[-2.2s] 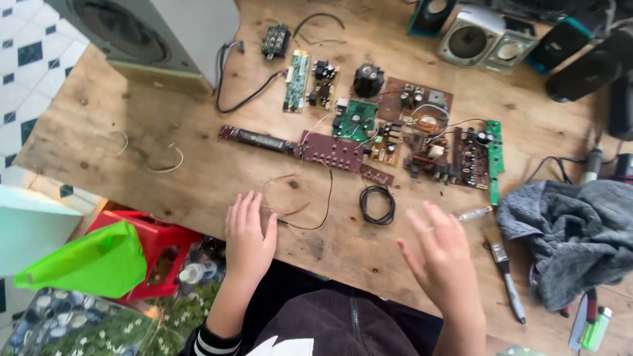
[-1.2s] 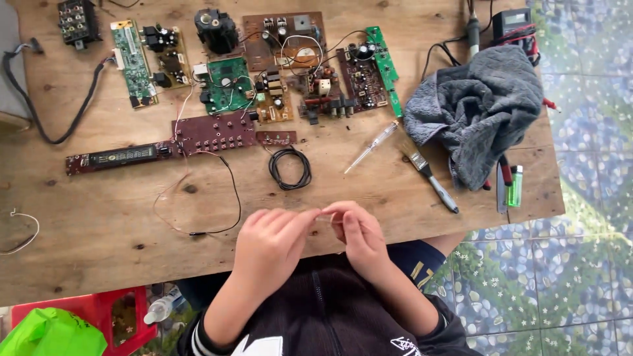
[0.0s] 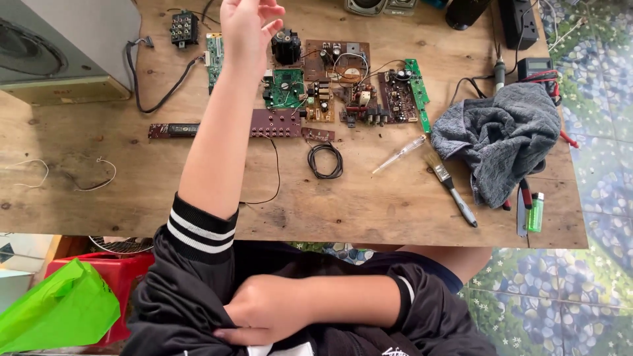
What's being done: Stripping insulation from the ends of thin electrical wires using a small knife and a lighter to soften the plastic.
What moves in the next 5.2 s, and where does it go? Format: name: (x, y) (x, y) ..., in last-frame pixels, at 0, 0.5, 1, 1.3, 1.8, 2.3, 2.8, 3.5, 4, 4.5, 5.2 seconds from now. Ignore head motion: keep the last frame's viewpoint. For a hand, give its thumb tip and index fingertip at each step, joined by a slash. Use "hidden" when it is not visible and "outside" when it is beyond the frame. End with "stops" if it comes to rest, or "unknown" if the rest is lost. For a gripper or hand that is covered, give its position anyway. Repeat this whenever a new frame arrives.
short thin orange wire: hidden hidden (319, 197) (341, 204) (326, 195) (313, 187) (305, 177) (304, 175) (308, 180) (303, 174) (321, 186)
green lighter: (535, 213) (535, 213) (535, 213) (535, 213) (535, 213) (535, 213) (539, 204) (557, 217) (399, 227) (344, 191) (338, 200)
left hand: outside (334, 191)/(325, 204) (309, 194)/(308, 217) (328, 204)/(323, 221) (345, 195)/(352, 178) (305, 185)/(310, 197) (306, 185)/(297, 205) (304, 183)/(292, 201) (305, 187)/(296, 206) (302, 180)/(299, 197) (318, 198)/(314, 198)
right hand: (219, 336)/(240, 325) (388, 218)/(400, 178) (351, 219)/(342, 203) (372, 203)/(354, 202) (355, 199)/(338, 191) (542, 192)/(563, 182) (537, 191)/(547, 200) (553, 214)/(567, 219) (394, 187)/(386, 189) (351, 169)/(326, 172) (335, 188)/(328, 204)

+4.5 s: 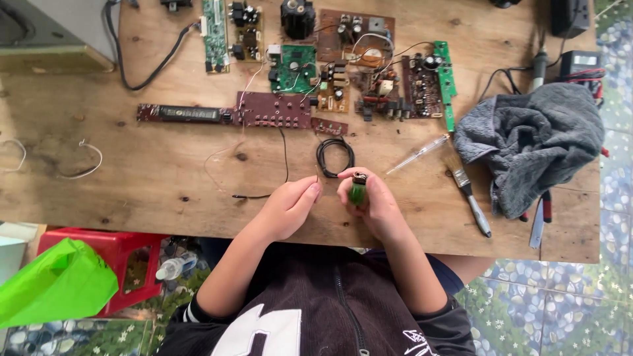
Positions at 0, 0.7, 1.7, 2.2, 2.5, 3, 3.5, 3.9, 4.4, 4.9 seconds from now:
short thin orange wire: (318, 179) (336, 190) (330, 194) (327, 193) stops
green lighter: (358, 190) (351, 198) (352, 203) (351, 198) stops
left hand: (316, 185)/(312, 202) (331, 201)/(327, 200) (321, 198)/(320, 201) (318, 196)/(317, 202) stops
right hand: (372, 174)/(342, 173) (353, 195)/(342, 208) (349, 198)/(344, 203) (348, 197)/(348, 188) stops

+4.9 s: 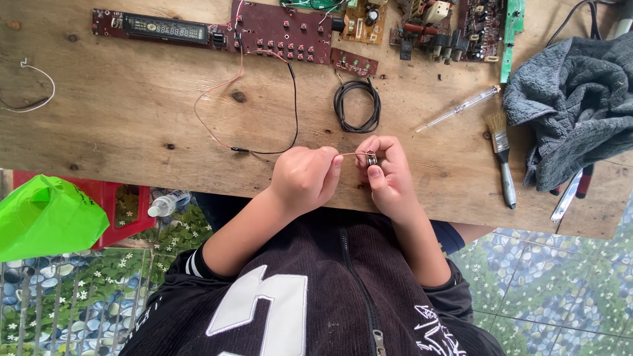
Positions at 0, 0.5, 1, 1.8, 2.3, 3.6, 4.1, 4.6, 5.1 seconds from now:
right hand: (371, 165)/(369, 152) (386, 165)/(361, 162) (385, 171)/(358, 168) (367, 175)/(372, 154) (377, 168)/(374, 150) (374, 167)/(370, 152) stops

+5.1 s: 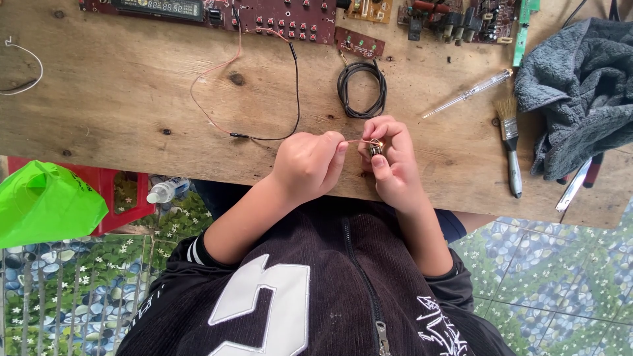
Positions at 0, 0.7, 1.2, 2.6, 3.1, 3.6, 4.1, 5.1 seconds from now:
short thin orange wire: (352, 141) (352, 143) (352, 143) (372, 144) (368, 142) (369, 143) (366, 151) (362, 150)
green lighter: (376, 149) (374, 150) (374, 150) (429, 157) stops
small metal knife blade: (574, 185) (574, 185) (574, 185) (574, 185) (577, 184) (596, 205) (382, 157) (376, 160)
left hand: (339, 147)/(339, 149) (341, 149)/(340, 148) (340, 148)/(340, 150) (361, 145)/(340, 164) (357, 143)/(337, 162) (361, 143)/(341, 163) (361, 160)/(343, 172) (354, 159)/(340, 170)
right hand: (377, 156)/(375, 138) (374, 155)/(374, 137) (374, 157)/(376, 136) (577, 197)/(579, 192) (573, 197)/(582, 200) (599, 228)/(589, 228) (397, 177)/(396, 176) (388, 176)/(387, 177)

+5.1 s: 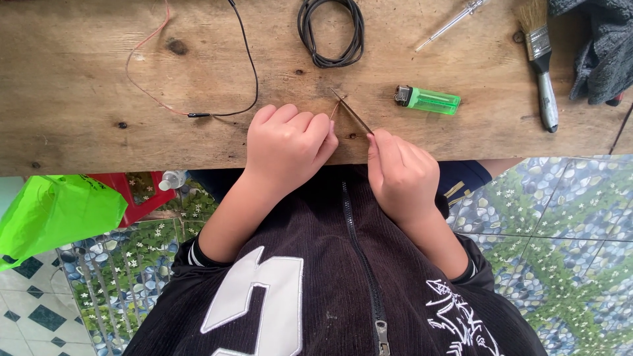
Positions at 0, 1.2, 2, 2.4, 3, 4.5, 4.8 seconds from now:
short thin orange wire: (334, 111) (330, 110) (327, 111) (325, 112) (321, 115) (305, 130) (307, 151)
small metal knife blade: (358, 118) (355, 118) (350, 120) (342, 116) (335, 114) (342, 103) (345, 105)
left hand: (326, 123)/(312, 139) (321, 124)/(310, 140) (320, 126)/(308, 140) (320, 127)/(307, 142) (318, 128)/(305, 143) (300, 144)/(286, 165) (298, 162)/(284, 180)
right hand: (374, 136)/(374, 137) (371, 137)/(371, 137) (366, 137)/(369, 134) (364, 140)/(369, 134) (363, 136)/(365, 129) (364, 122)/(367, 116) (366, 126)/(369, 126)

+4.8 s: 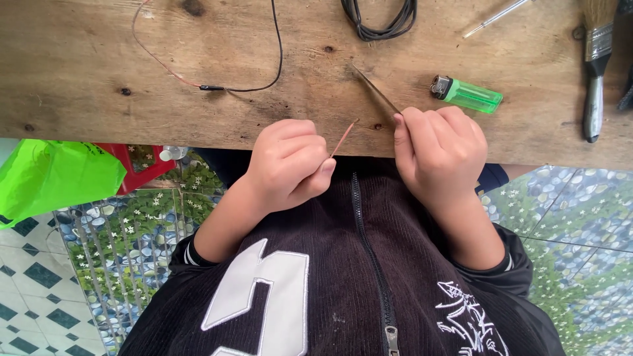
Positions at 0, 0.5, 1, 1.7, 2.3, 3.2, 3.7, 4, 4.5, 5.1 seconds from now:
short thin orange wire: (339, 144) (333, 104) (328, 85) (323, 81) (326, 79) (325, 80) (334, 82) (333, 89) (336, 89) (336, 93)
small metal knife blade: (381, 94) (386, 94) (356, 95) (333, 89) (351, 87) (380, 78) (391, 101) (381, 103) (359, 103) (350, 104)
left hand: (329, 156)/(309, 173) (325, 120)/(313, 137) (326, 95)/(319, 88) (315, 85)/(310, 99) (314, 84)/(306, 103) (311, 83)/(301, 106) (321, 81)/(325, 89) (313, 87)/(323, 88) (327, 97)/(330, 91) (325, 98)/(329, 106)
right hand: (402, 120)/(405, 120) (398, 116)/(402, 107) (364, 113)/(370, 117) (356, 106)/(356, 109) (360, 106)/(364, 100) (386, 104)/(388, 107) (396, 124)/(394, 124) (387, 124)/(390, 124) (370, 121)/(374, 120) (384, 111)/(376, 119)

